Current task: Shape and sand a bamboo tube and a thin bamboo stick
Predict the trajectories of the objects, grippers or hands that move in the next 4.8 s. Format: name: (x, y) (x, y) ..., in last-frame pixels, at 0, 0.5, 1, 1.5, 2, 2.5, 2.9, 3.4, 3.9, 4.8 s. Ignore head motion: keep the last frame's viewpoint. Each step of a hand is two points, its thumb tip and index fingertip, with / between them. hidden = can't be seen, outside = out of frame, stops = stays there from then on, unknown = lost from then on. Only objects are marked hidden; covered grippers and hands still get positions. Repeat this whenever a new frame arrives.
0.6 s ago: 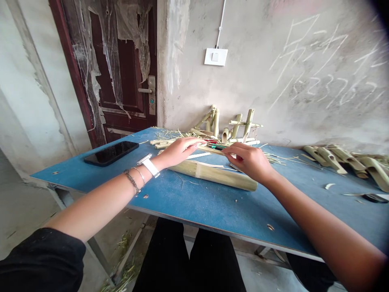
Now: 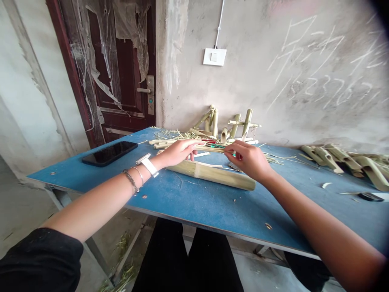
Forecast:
thick bamboo tube: (210, 174) (210, 174) (210, 174) (207, 168) (205, 168) (232, 129) (219, 139) (224, 136) (224, 137) (230, 142)
thin flat bamboo stick: (211, 149) (212, 151) (212, 149) (213, 137) (209, 129) (190, 125) (195, 144) (194, 143) (194, 142) (200, 149)
left hand: (197, 146)/(205, 144) (199, 156)/(207, 150) (199, 155)/(205, 151) (197, 152)/(202, 147) (196, 151)/(198, 145) (189, 140)/(191, 137) (196, 147)/(196, 151) (196, 146)/(199, 148) (196, 146)/(199, 148) (196, 152)/(200, 157)
right hand: (227, 152)/(224, 153) (231, 149)/(225, 148) (232, 148)/(225, 145) (221, 164)/(215, 156) (219, 176)/(215, 167) (239, 148)/(242, 143) (234, 153)/(234, 142) (231, 155)/(234, 145) (231, 156)/(234, 149) (245, 157)/(247, 151)

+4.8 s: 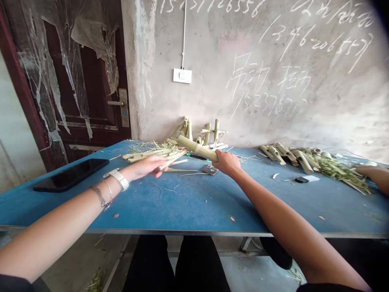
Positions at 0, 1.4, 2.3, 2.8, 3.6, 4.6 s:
thick bamboo tube: (199, 150) (196, 162) stops
thin flat bamboo stick: (173, 160) (186, 154) (183, 149) (186, 148) (176, 148) (172, 152)
left hand: (169, 162)/(174, 167) (169, 159)/(171, 165) (169, 159)/(174, 158) (168, 159)/(174, 154) (164, 156)/(167, 150) (163, 156)/(167, 154)
right hand: (215, 162)/(216, 157) (210, 169)/(211, 165) (208, 171)/(210, 167) (208, 172)/(207, 166) (206, 175)/(202, 169) (211, 172)/(210, 174)

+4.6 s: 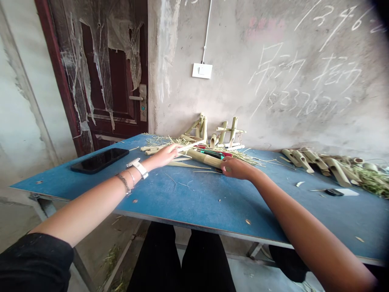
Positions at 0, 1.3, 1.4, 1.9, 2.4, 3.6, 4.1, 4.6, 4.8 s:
thick bamboo tube: (210, 161) (219, 158) (219, 158) (218, 159) (217, 159) hidden hidden (210, 171) (211, 172)
small gray sandpaper piece: (223, 167) (237, 160) (235, 161) (232, 160) (231, 161) hidden hidden (229, 165) (223, 165)
left hand: (179, 151)/(182, 149) (179, 170)/(182, 164) (179, 170)/(181, 164) (177, 169)/(181, 164) (176, 169)/(179, 164) (175, 168)/(177, 163) (177, 167)/(180, 155) (179, 165)/(186, 160) (180, 168)/(187, 167)
right hand: (226, 171)/(225, 173) (233, 162)/(234, 164) (230, 165)/(232, 164) (228, 168)/(227, 158) (226, 168)/(224, 159) unknown

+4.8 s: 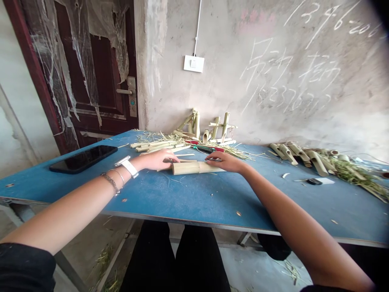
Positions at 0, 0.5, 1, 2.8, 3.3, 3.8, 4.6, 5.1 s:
small gray sandpaper piece: (215, 160) (196, 172) (201, 166) (214, 161) (204, 167) (203, 167) (197, 169) (210, 165)
left hand: (172, 164)/(180, 163) (172, 167)/(180, 166) (177, 169)/(180, 166) (173, 169)/(177, 166) (172, 169)/(176, 166) (173, 167)/(175, 168) (174, 168)/(175, 171) (173, 167)/(174, 171)
right hand: (207, 163)/(204, 162) (190, 179)/(182, 164) (196, 170)/(192, 164) (205, 160)/(205, 161) (198, 178)/(191, 159) (200, 178)/(192, 158) (195, 181)/(183, 160) (202, 172)/(201, 158)

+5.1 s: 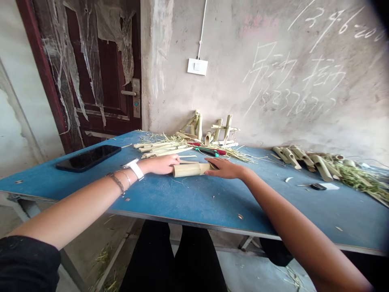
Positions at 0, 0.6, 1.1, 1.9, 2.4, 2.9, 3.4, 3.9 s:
small gray sandpaper piece: (212, 166) (206, 168) (194, 174) (209, 167) stops
right hand: (204, 174)/(203, 159) (201, 178)/(194, 161) (190, 184)/(182, 161) (205, 175)/(198, 161) (206, 176)/(199, 161) (205, 176)/(199, 163) stops

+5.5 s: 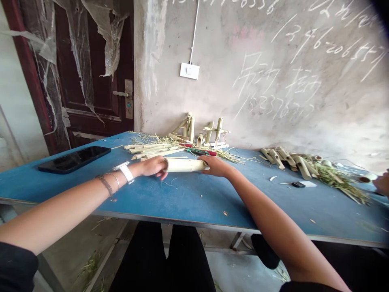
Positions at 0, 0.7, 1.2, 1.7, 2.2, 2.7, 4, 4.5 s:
thick bamboo tube: (190, 165) (201, 156) (197, 154) (203, 153) (197, 155) (200, 155) (196, 159) (196, 158)
small gray sandpaper piece: (205, 165) (200, 156) (216, 150) (207, 154) (198, 157) (189, 161) (209, 155) (200, 156)
left hand: (171, 164)/(162, 180) (178, 169)/(183, 149) (177, 165)/(178, 153) (176, 164)/(180, 152) (172, 165)/(181, 152) (179, 173)/(183, 161) (176, 173)/(175, 167) (178, 166)/(171, 171)
right hand: (201, 173)/(196, 161) (201, 155)/(196, 151) (213, 146)/(209, 140) (206, 150)/(203, 146) (200, 151)/(196, 148) (194, 154)/(188, 151) (209, 157)/(205, 151) (201, 160)/(197, 152)

